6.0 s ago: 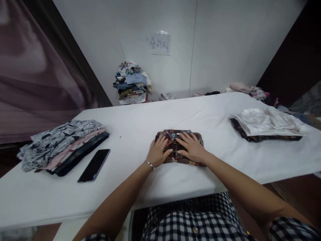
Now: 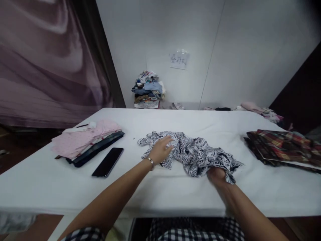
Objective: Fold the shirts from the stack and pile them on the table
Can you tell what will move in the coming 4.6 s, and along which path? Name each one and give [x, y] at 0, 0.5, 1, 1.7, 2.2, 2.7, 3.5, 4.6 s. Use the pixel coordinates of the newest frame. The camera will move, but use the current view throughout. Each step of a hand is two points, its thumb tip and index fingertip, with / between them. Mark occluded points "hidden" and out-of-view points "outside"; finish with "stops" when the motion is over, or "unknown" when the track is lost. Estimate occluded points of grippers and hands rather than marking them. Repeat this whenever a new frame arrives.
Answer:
black and white printed shirt: [193, 153] [207, 152] [197, 153] [186, 157] [181, 144] [181, 153] [200, 166] [209, 145]
left hand: [174, 148]/[176, 142] [158, 137]/[160, 138] [153, 135]/[151, 132] [189, 151]/[190, 148] [178, 125]/[177, 130] [213, 156]/[213, 163] [203, 147]/[204, 147] [220, 123]/[219, 114]

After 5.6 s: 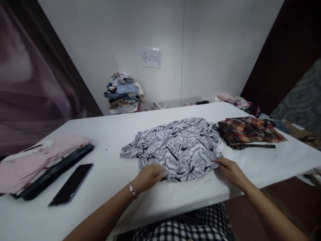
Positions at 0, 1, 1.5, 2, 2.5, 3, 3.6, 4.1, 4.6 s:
black and white printed shirt: [178, 149] [176, 148] [176, 148] [173, 152] [173, 147] [172, 152] [168, 144] [174, 149] [174, 149]
right hand: [221, 164]/[213, 161] [192, 185]/[184, 183] [191, 180]/[186, 182] [196, 183]/[196, 186] [205, 171]/[203, 172] [202, 173]/[200, 172] [214, 140]/[213, 135] [228, 142]/[223, 137] [192, 168]/[187, 167]

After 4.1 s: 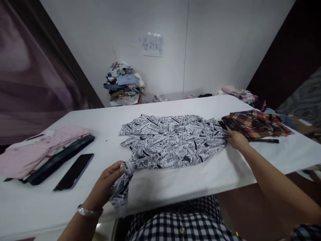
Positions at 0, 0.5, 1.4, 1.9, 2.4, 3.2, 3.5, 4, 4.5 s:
black and white printed shirt: [173, 143] [172, 142] [169, 140] [173, 144] [170, 149] [173, 149] [171, 149] [167, 149] [165, 149]
left hand: [126, 167]/[126, 170] [132, 124]/[142, 124] [114, 169]/[121, 166] [131, 157]/[127, 158] [118, 148]/[116, 152] [131, 130]/[131, 130] [126, 131]/[124, 130] [125, 111]/[123, 112] [121, 122]/[119, 123]
right hand: [229, 137]/[225, 132] [190, 161]/[186, 160] [226, 142]/[221, 140] unknown

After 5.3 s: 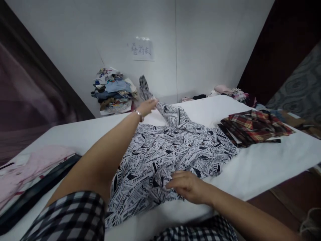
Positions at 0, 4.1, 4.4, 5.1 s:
black and white printed shirt: [168, 157] [161, 151] [164, 148] [169, 153]
right hand: [175, 186]/[166, 191] [223, 151]/[221, 150] [236, 152]/[235, 154] [214, 148]/[213, 145]

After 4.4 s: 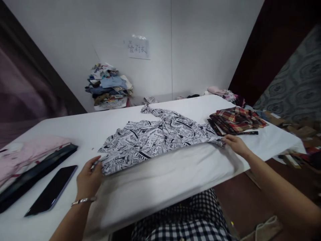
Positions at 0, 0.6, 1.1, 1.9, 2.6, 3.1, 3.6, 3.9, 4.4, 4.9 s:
black and white printed shirt: [156, 137] [162, 143] [164, 142] [163, 144] [160, 141] [162, 144] [164, 141] [162, 141] stops
left hand: [102, 163]/[102, 158] [113, 162]/[110, 158] [115, 158]/[116, 154] [140, 165]/[138, 155] [133, 145]/[141, 146] [158, 152]/[155, 148] unknown
right hand: [220, 141]/[220, 144] [202, 139]/[202, 137] [200, 138]/[199, 136] [170, 124]/[173, 126] [152, 158]/[149, 156] [193, 160]/[188, 153] [201, 142]/[198, 142] [191, 163]/[186, 151] [188, 163]/[184, 150] [194, 147]/[188, 144]

